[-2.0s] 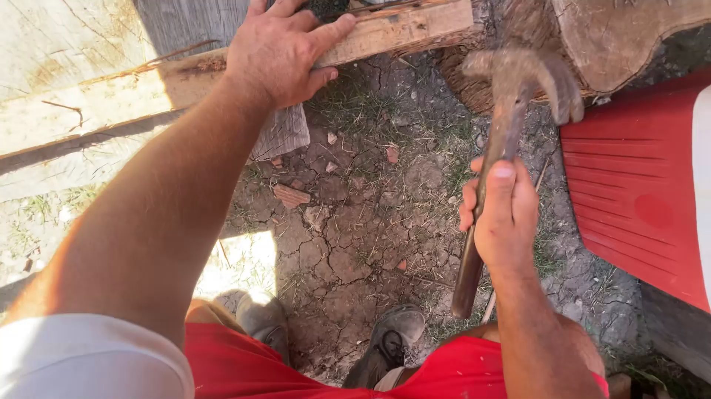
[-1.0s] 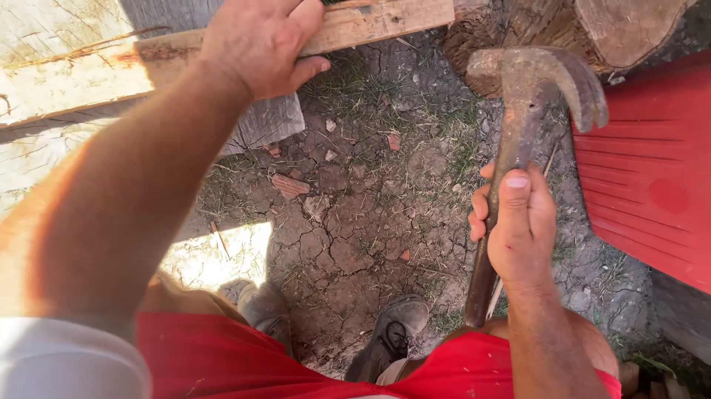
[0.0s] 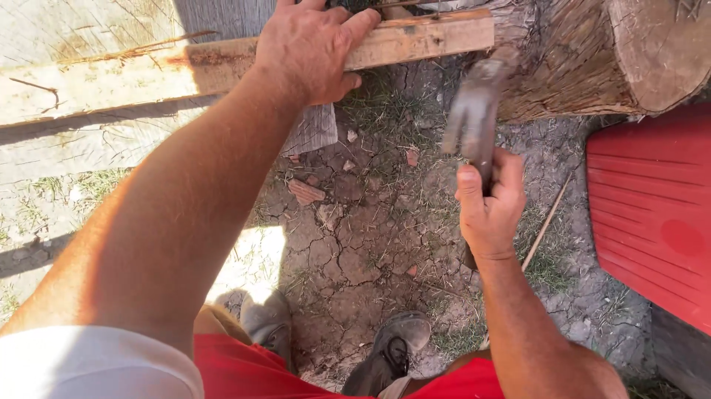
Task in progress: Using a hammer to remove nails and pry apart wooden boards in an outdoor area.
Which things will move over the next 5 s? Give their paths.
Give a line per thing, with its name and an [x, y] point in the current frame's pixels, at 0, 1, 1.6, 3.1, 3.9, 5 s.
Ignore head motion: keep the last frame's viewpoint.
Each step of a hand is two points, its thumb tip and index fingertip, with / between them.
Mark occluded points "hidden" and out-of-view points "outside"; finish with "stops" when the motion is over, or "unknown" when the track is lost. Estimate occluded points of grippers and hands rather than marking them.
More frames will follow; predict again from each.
claw hammer: [478, 144] [555, 105] [617, 60] [535, 124] [461, 176] [415, 226]
long wooden plank: [222, 67] [233, 64] [219, 71] [219, 68] [214, 68] [272, 25]
left hand: [361, 87]/[370, 19] [381, 82]/[342, 32] [380, 76]/[341, 40] [381, 70]/[346, 31] [340, 66]/[345, 36] [334, 58]/[342, 23]
right hand: [465, 168]/[480, 162] [571, 53]/[526, 87] outside/[577, 27] [519, 147]/[500, 138] [446, 189]/[460, 187] [403, 234]/[411, 228]

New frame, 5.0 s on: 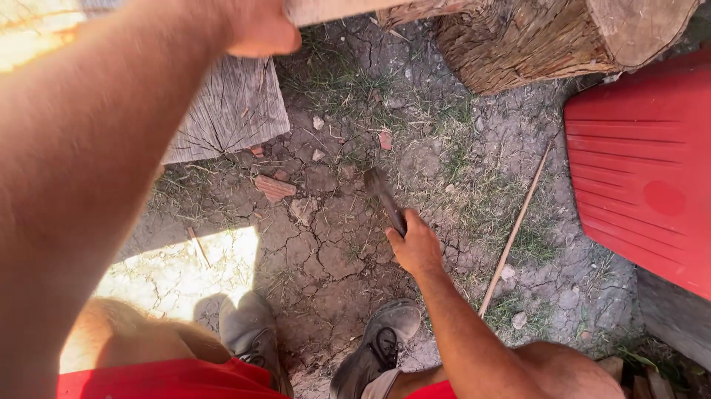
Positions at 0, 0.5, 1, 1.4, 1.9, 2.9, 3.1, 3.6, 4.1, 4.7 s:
claw hammer: [397, 218] [383, 230] [383, 230] [383, 230] [383, 230] [376, 223] [380, 213] [474, 97] [430, 123] [419, 86]
long wooden plank: [211, 17] [173, 57] [163, 65] [161, 73] [157, 78] [152, 75] [156, 67] [157, 63] [154, 76] [151, 67]
left hand: [286, 49]/[292, 8] [298, 59]/[286, 7] [292, 65]/[276, 20] [295, 65]/[280, 21] [292, 54]/[285, 25] [289, 48]/[286, 21] [289, 50]/[284, 19] [285, 50]/[280, 20] [289, 57]/[282, 29] [295, 49]/[284, 21]
right hand: [385, 228]/[393, 221] [374, 18]/[403, 23] [386, 16]/[400, 22] [388, 20]/[410, 30] [386, 23]/[413, 38] [365, 230]/[379, 208] [367, 216]/[378, 205] [501, 88]/[459, 87] [433, 124]/[421, 114] [404, 105]/[409, 105]

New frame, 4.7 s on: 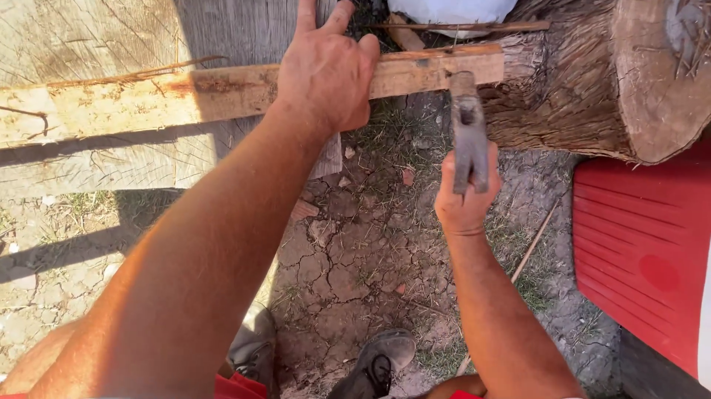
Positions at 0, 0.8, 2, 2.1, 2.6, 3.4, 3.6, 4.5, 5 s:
claw hammer: [469, 150] [537, 67] [481, 33] [529, 75] [584, 114] [549, 166] [588, 124] [484, 153] [474, 159]
long wooden plank: [228, 93] [230, 94] [228, 104] [225, 107] [224, 100] [230, 105] [231, 107] [223, 96] [229, 104]
right hand: [451, 163]/[453, 161] [520, 71]/[515, 77] [440, 77]/[469, 54] [456, 89]/[483, 68] [555, 57]/[545, 65] [530, 86]/[518, 93] [609, 72]/[587, 75] [488, 153]/[482, 154] [480, 157]/[476, 153]

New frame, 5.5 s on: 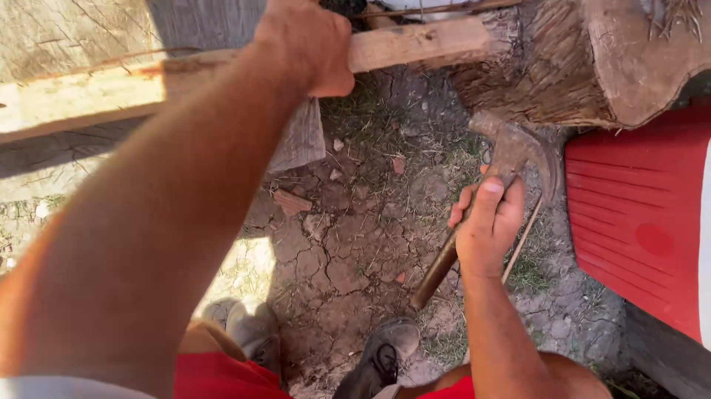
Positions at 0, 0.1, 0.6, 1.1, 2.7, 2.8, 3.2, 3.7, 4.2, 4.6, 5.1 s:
claw hammer: [483, 205] [491, 224] [490, 255] [468, 249] [452, 250] [476, 234] [502, 251] [522, 234] [492, 182] [408, 237] [417, 268]
long wooden plank: [206, 75] [188, 65] [358, 24] [107, 95] [31, 157] outside [444, 225] [530, 189] [431, 101] [287, 16] [210, 19]
left hand: [331, 75]/[329, 50] [327, 68]/[323, 59] [301, 59]/[312, 53] [351, 85]/[353, 33] outside outside [458, 163]/[469, 152] [554, 108]/[631, 83] [366, 120]/[323, 137] [153, 55]/[96, 78] [46, 112]/outside
right hand: [496, 179]/[482, 173] [501, 207]/[488, 200] [511, 233]/[490, 223] [473, 225]/[461, 222] [435, 210]/[441, 218] [462, 196]/[468, 208] [503, 222]/[486, 183] [544, 181]/[550, 184] [644, 110]/[584, 79] [417, 184]/[415, 185] [422, 221]/[417, 223]

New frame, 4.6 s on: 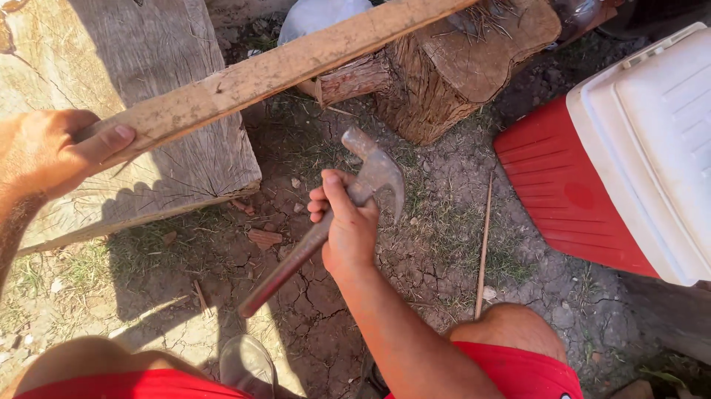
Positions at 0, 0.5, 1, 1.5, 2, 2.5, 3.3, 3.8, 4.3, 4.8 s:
claw hammer: [333, 219] [356, 249] [363, 257] [353, 273] [351, 276] [349, 279] [330, 214] [344, 153] [358, 94] [319, 128]
long wooden plank: [222, 93] [176, 111] [191, 131] [181, 142] [185, 126] [203, 138] [226, 128] [245, 118] [243, 118] [248, 115]
left hand: [130, 132]/[95, 158] [62, 193]/[25, 226] [146, 190]/[99, 168] [169, 180]/[137, 158] [176, 168]/[136, 150] [177, 182]/[145, 151] [204, 181]/[193, 123] [252, 155]/[234, 102] [246, 160]/[230, 107] [243, 154]/[233, 100]
right hand: [327, 176]/[328, 179] [349, 209]/[347, 214] [351, 217]/[350, 222] [345, 215]/[342, 229] [343, 227]/[340, 239] [337, 232]/[337, 244] [325, 195]/[317, 193] [343, 125]/[332, 142] [356, 73]/[346, 87] [327, 100]/[322, 114]

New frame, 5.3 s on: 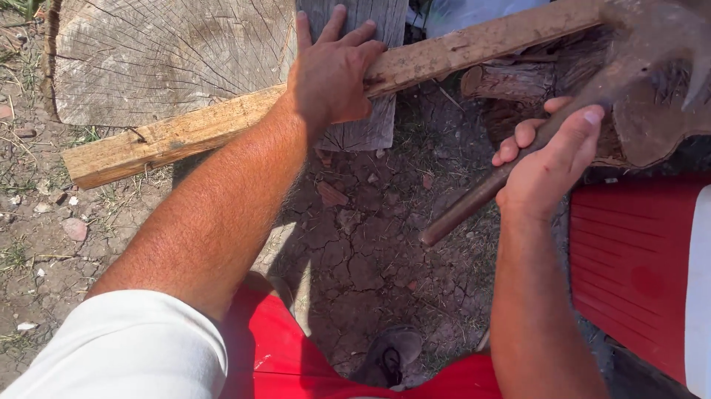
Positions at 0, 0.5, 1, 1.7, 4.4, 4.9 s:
claw hammer: [572, 116] [488, 117] [569, 116] [509, 119] [494, 286] [516, 168]
right hand: [582, 117]/[538, 113] [514, 112]/[485, 117] [567, 124]/[528, 118] [505, 114]/[479, 122] [507, 259]/[479, 263] [533, 143]/[505, 156]

